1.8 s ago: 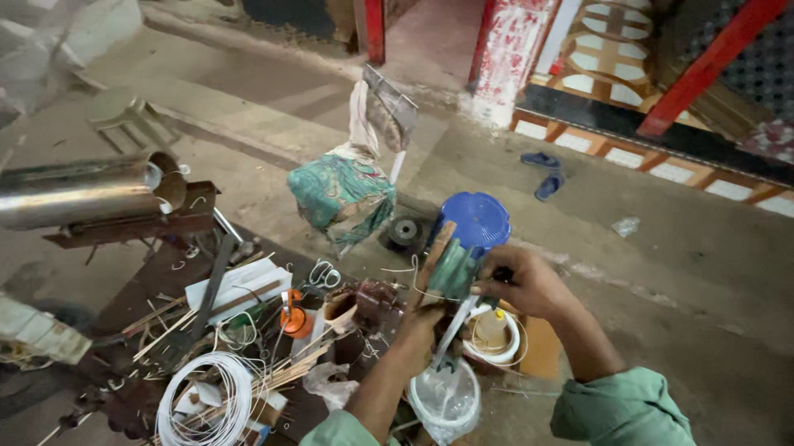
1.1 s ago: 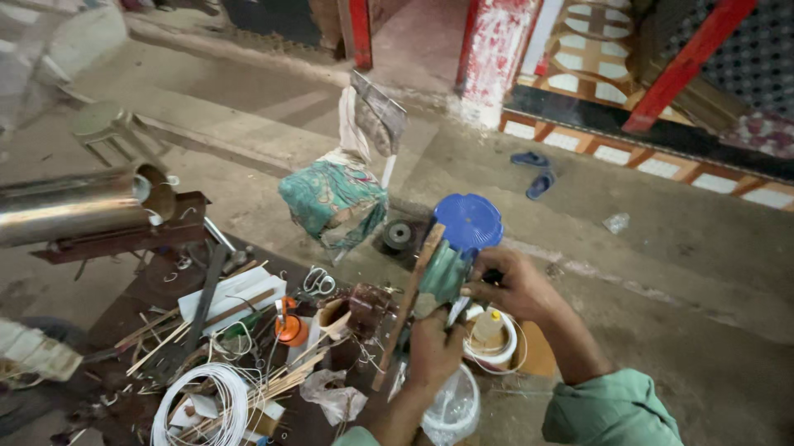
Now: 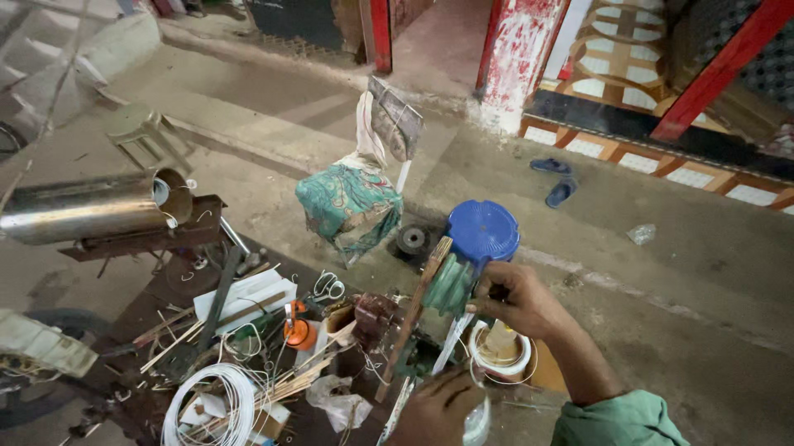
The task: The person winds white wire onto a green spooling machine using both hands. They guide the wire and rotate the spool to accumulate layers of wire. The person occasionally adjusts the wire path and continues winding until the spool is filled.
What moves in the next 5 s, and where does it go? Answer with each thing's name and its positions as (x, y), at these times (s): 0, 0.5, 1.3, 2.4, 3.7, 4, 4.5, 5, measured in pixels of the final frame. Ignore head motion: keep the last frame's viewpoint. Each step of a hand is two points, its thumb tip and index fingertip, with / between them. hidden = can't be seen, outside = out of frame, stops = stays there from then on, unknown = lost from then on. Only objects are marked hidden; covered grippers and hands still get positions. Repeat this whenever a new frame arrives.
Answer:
white wire: (460, 327) (456, 333) (459, 325) (457, 322) (457, 284) (469, 281) (462, 309) (449, 323)
left hand: (471, 408)/(479, 397) (480, 394)/(472, 385) (471, 356)/(455, 327) (460, 342)/(446, 317) (463, 328)/(459, 323) (462, 323)/(461, 326) (454, 341)/(441, 338) (420, 351)/(428, 339)
right hand: (471, 309)/(491, 301) (472, 307)/(489, 302) (469, 309)/(489, 301) (465, 321)/(473, 313) (475, 244)/(502, 242) (485, 241)/(508, 241) (468, 317)/(464, 317) (447, 337)/(451, 353)

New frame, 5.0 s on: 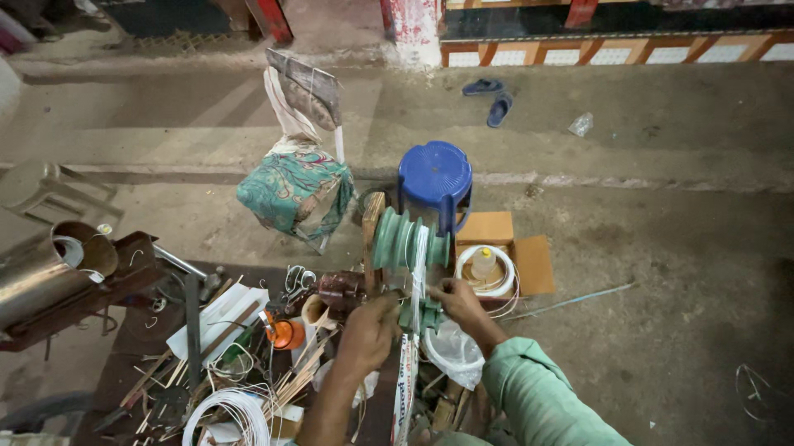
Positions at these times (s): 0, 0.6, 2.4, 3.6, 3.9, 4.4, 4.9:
left hand: (397, 310)/(401, 295) (399, 309)/(399, 288) (404, 202)/(403, 192) (392, 207)/(400, 203) stops
right hand: (424, 286)/(432, 299) (407, 362)/(412, 368) (431, 296)/(428, 293) (402, 378)/(409, 375) (433, 254)/(434, 246) (403, 363)/(406, 367) (434, 222)/(438, 223)

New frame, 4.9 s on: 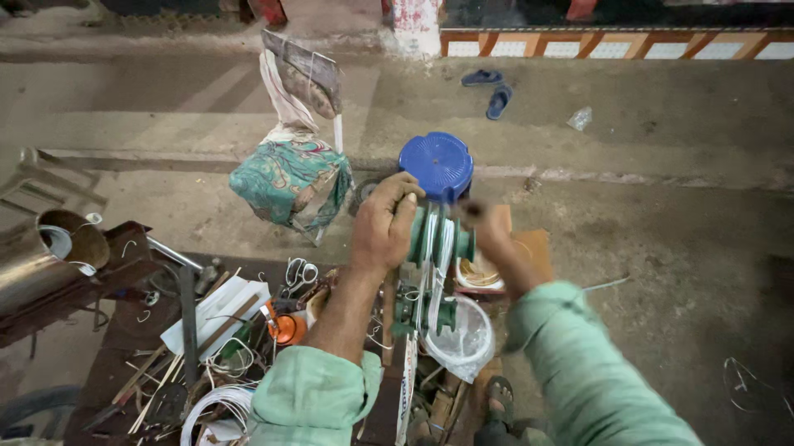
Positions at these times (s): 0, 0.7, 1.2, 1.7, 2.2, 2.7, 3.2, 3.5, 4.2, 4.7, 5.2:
right hand: (447, 215)/(450, 216) (444, 218)/(454, 215) (447, 296)/(446, 291) (424, 351)/(430, 339) (449, 204)/(454, 199) (437, 328)/(439, 329) (416, 355)/(425, 361) (455, 282)/(463, 275) (432, 351)/(435, 344) (422, 335)/(430, 318) (451, 215)/(465, 205)

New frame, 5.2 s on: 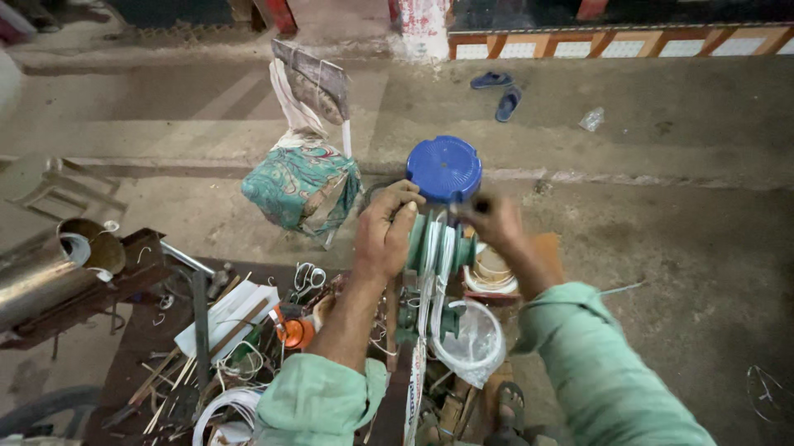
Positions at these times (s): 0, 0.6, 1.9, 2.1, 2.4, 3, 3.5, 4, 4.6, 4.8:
right hand: (455, 221)/(470, 210) (460, 217)/(469, 207) (439, 357)/(434, 348) (451, 204)/(460, 196) (427, 357)/(436, 340) (447, 299)/(435, 293) (461, 197)/(464, 190) (450, 327)/(442, 320) (426, 390)/(436, 380) (459, 215)/(461, 217)

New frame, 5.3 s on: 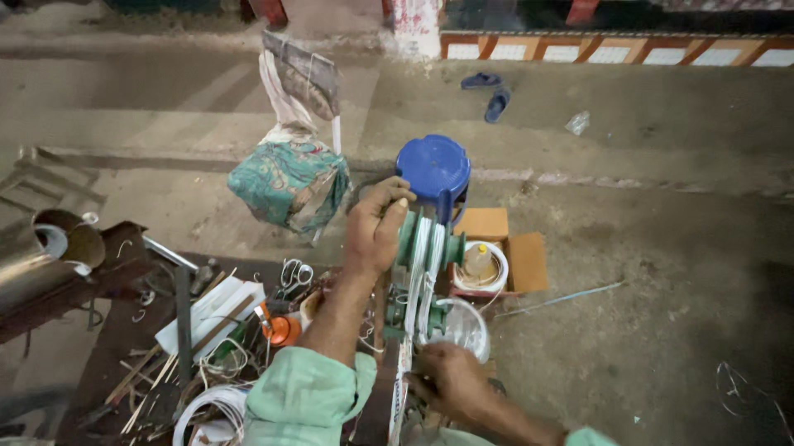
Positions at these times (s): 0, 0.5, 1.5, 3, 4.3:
right hand: (412, 382)/(420, 378) (427, 316)/(433, 299) (418, 332)/(414, 329) (448, 236)/(453, 230) (437, 327)/(431, 321)

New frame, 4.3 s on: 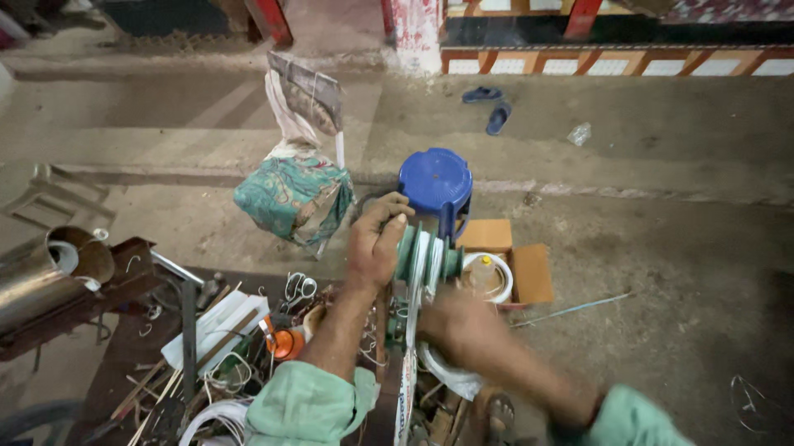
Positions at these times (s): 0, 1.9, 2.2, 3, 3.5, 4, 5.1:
right hand: (438, 339)/(432, 334) (418, 390)/(421, 384) (448, 226)/(458, 219) (440, 249)/(451, 239) (440, 282)/(440, 274) (413, 395)/(418, 392) (438, 268)/(446, 262)

